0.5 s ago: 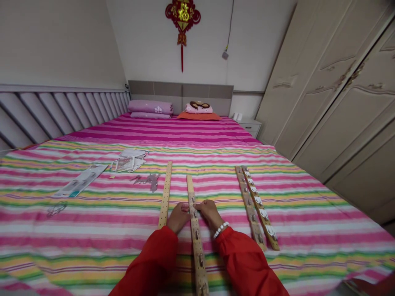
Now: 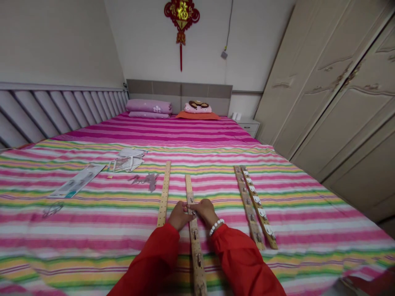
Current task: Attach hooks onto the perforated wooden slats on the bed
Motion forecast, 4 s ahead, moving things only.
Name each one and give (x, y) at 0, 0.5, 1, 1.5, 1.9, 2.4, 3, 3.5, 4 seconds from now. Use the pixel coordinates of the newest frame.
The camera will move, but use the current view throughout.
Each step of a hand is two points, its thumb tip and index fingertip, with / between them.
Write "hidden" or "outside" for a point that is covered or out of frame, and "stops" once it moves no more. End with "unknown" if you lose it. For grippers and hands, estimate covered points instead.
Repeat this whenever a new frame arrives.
clear adhesive hook: hidden hidden hidden (147, 187) (157, 198) (187, 190) (189, 184) (189, 187) (189, 188)
left hand: (193, 216)/(187, 207) (192, 217)/(187, 206) (167, 195)/(163, 195) (146, 190)/(145, 193) (156, 196)/(154, 197) (188, 189)/(185, 191) (189, 186)/(186, 185) (188, 187)/(186, 187) (188, 189)/(185, 187)
right hand: (188, 206)/(198, 208) (193, 204)/(201, 208) (196, 200)/(203, 209) unknown

